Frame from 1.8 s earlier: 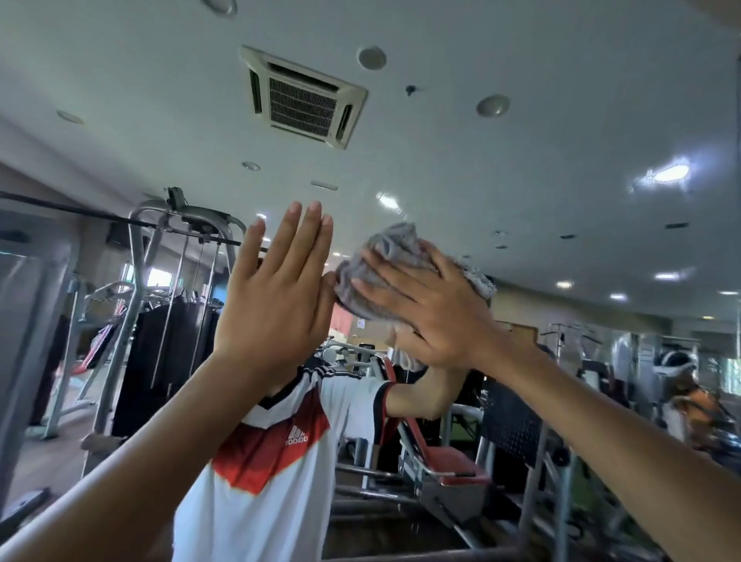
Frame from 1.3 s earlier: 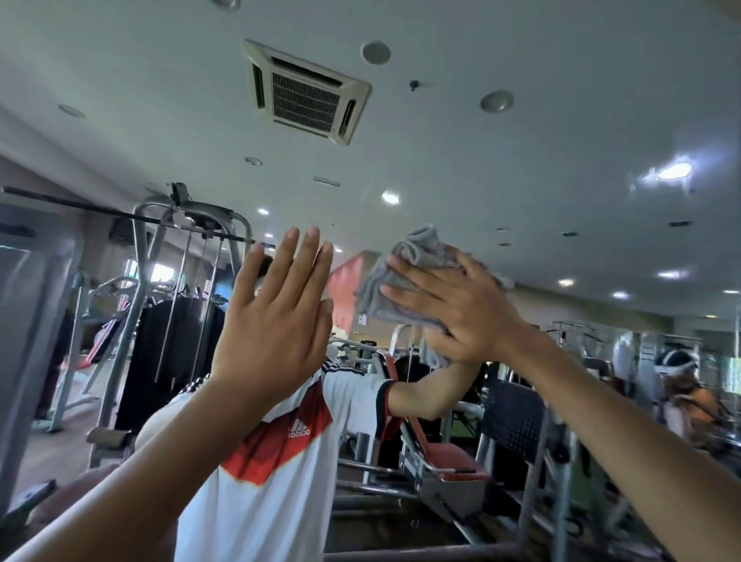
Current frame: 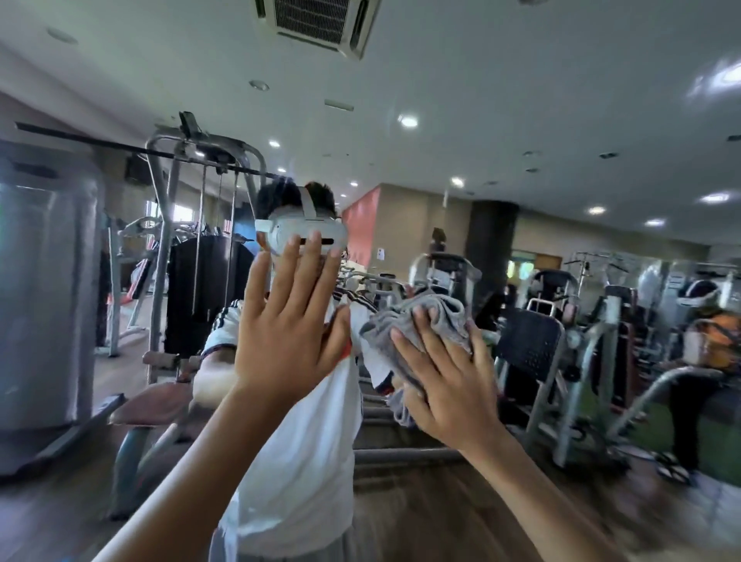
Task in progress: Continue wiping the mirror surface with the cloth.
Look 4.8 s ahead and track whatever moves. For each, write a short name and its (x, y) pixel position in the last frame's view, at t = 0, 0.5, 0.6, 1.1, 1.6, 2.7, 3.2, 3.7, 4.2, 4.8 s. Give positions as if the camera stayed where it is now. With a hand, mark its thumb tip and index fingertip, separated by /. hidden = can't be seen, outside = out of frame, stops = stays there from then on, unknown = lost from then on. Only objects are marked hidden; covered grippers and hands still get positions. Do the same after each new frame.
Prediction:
gray cleaning cloth: (417, 334) (433, 351) (492, 326) (500, 366) (489, 409) (470, 423) (466, 439) (462, 477) (436, 492) (366, 484)
left hand: (341, 300)/(326, 241) (339, 317)/(323, 259) (341, 321)/(321, 264) (325, 386)/(311, 332) (306, 431)/(298, 381) (299, 475)/(289, 424) (298, 475)/(287, 424) (300, 478)/(285, 425) (281, 533)/(276, 480) (208, 535)/(182, 481)
right hand: (407, 363)/(401, 316) (415, 376)/(414, 327) (466, 336)/(486, 291) (475, 376)/(504, 338) (461, 418)/(488, 381) (438, 425)/(480, 389) (434, 446)/(473, 412) (428, 484)/(460, 444) (398, 498)/(434, 457) (324, 499)/(355, 450)

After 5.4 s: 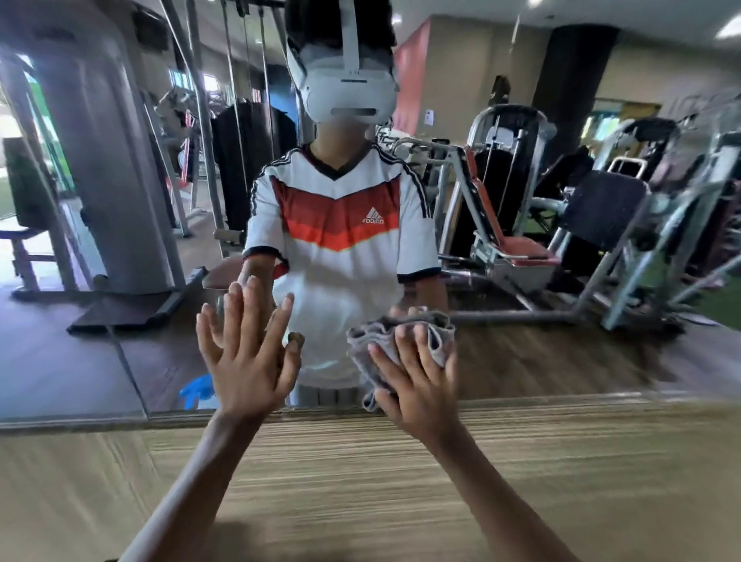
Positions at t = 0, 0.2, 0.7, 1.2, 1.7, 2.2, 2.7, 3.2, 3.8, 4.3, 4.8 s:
gray cleaning cloth: (403, 345) (470, 342) (459, 339) (427, 308) (463, 250) (455, 154) (461, 88) outside outside outside outside
left hand: (293, 334)/(287, 292) (295, 333)/(284, 290) (293, 336)/(284, 294) (288, 331)/(285, 293) (265, 259)/(256, 212) (245, 199)/(234, 138) (263, 129)/(239, 44) (256, 17)/outside outside outside outside
right hand: (376, 374)/(376, 331) (445, 357)/(454, 316) (427, 350)/(445, 310) (400, 324)/(416, 282) (432, 259)/(464, 215) (412, 169)/(442, 110) (414, 108)/(452, 34) outside outside outside outside

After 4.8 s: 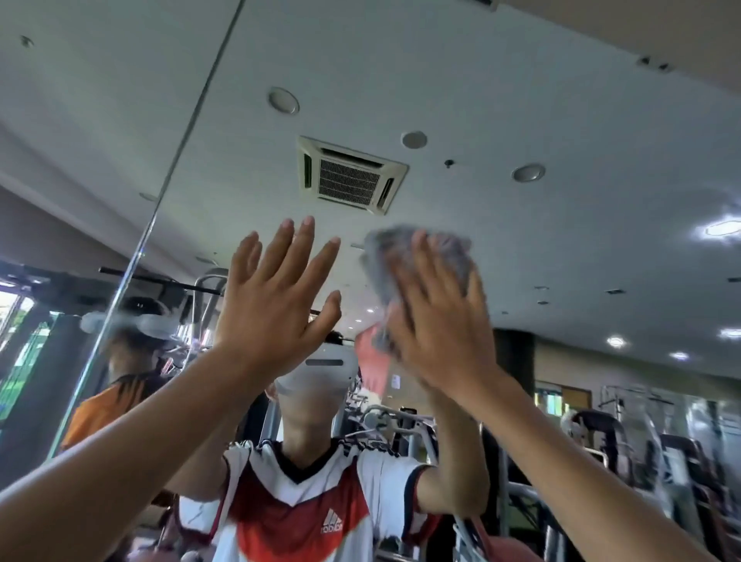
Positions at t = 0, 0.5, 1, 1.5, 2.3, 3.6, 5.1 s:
gray cleaning cloth: (417, 272) (431, 174) (415, 162) (381, 109) (395, 168) outside outside
left hand: (331, 292)/(325, 242) (287, 269)/(276, 202) (282, 269)/(264, 207) (238, 283)/(220, 221) (217, 291)/(204, 231) (129, 523)/(128, 442) outside
right hand: (392, 302)/(393, 249) (407, 186)/(413, 147) (385, 169)/(398, 131) (349, 113)/(361, 88) (389, 187)/(373, 140) outside outside

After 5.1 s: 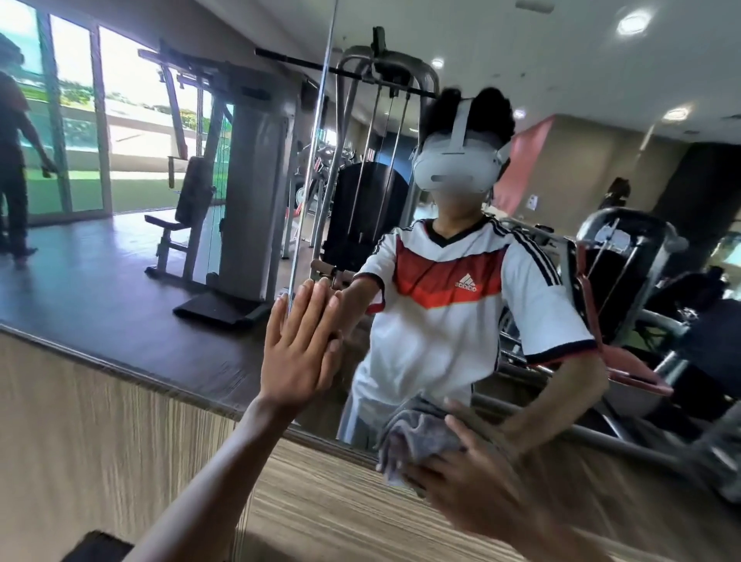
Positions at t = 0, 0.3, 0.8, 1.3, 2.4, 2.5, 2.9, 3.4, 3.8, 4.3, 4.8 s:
gray cleaning cloth: (426, 440) (390, 444) (394, 370) (435, 244) outside outside outside outside (406, 57) (364, 181) (330, 275)
left hand: (334, 332)/(332, 288) (332, 332)/(333, 290) (330, 324)/(333, 286) (355, 213)/(355, 167) outside outside (392, 0)/outside (380, 37)/outside (347, 139)/(320, 92) (327, 244)/(304, 199) (328, 347)/(302, 303)
right hand: (426, 472)/(415, 449) (388, 492)/(364, 449) (384, 407)/(364, 372) (439, 288)/(404, 237) outside outside outside outside (397, 118)/(358, 65) (343, 223)/(320, 170) (324, 314)/(299, 268)

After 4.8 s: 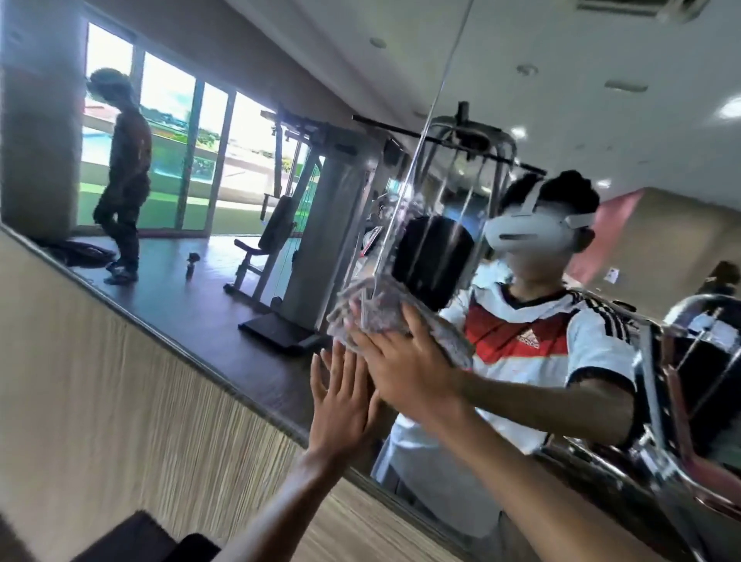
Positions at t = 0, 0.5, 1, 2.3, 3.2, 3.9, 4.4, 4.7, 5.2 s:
gray cleaning cloth: (391, 317) (389, 373) (364, 420) (488, 543) outside outside outside outside outside
left hand: (379, 384)/(362, 339) (336, 481)/(319, 430) (287, 486)/(296, 446) (310, 480)/(297, 440) outside/(429, 558) outside/(428, 555) outside/(418, 553) outside outside
right hand: (380, 352)/(365, 307) (376, 410)/(354, 366) (350, 467)/(331, 424) (457, 561)/(441, 529) outside outside outside outside outside

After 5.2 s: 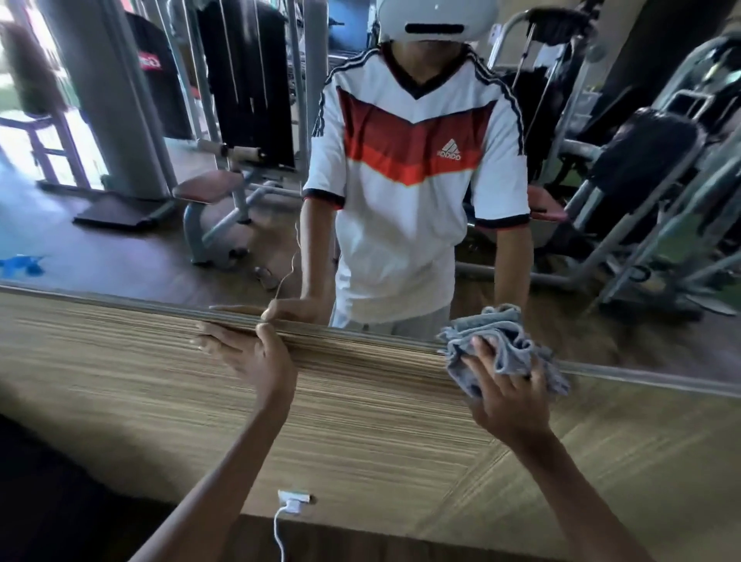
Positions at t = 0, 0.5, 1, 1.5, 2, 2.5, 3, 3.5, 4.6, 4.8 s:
gray cleaning cloth: (498, 350) (379, 329) (563, 355) (566, 317) (569, 310) (615, 274) (610, 230) (673, 149) outside outside
left hand: (259, 328)/(203, 325) (300, 322)/(256, 326) (364, 335)/(330, 287) (440, 286)/(450, 235) (441, 285)/(455, 238) (443, 284)/(452, 236) (442, 287)/(453, 239) (442, 282)/(448, 240) (509, 57)/outside (509, 64)/outside
right hand: (473, 376)/(470, 340) (353, 350)/(341, 318) (532, 370)/(539, 341) (521, 333)/(544, 291) (514, 326)/(546, 282) (554, 284)/(609, 239) (545, 247)/(606, 195) (596, 155)/(684, 101) (635, 62)/outside (687, 104)/outside

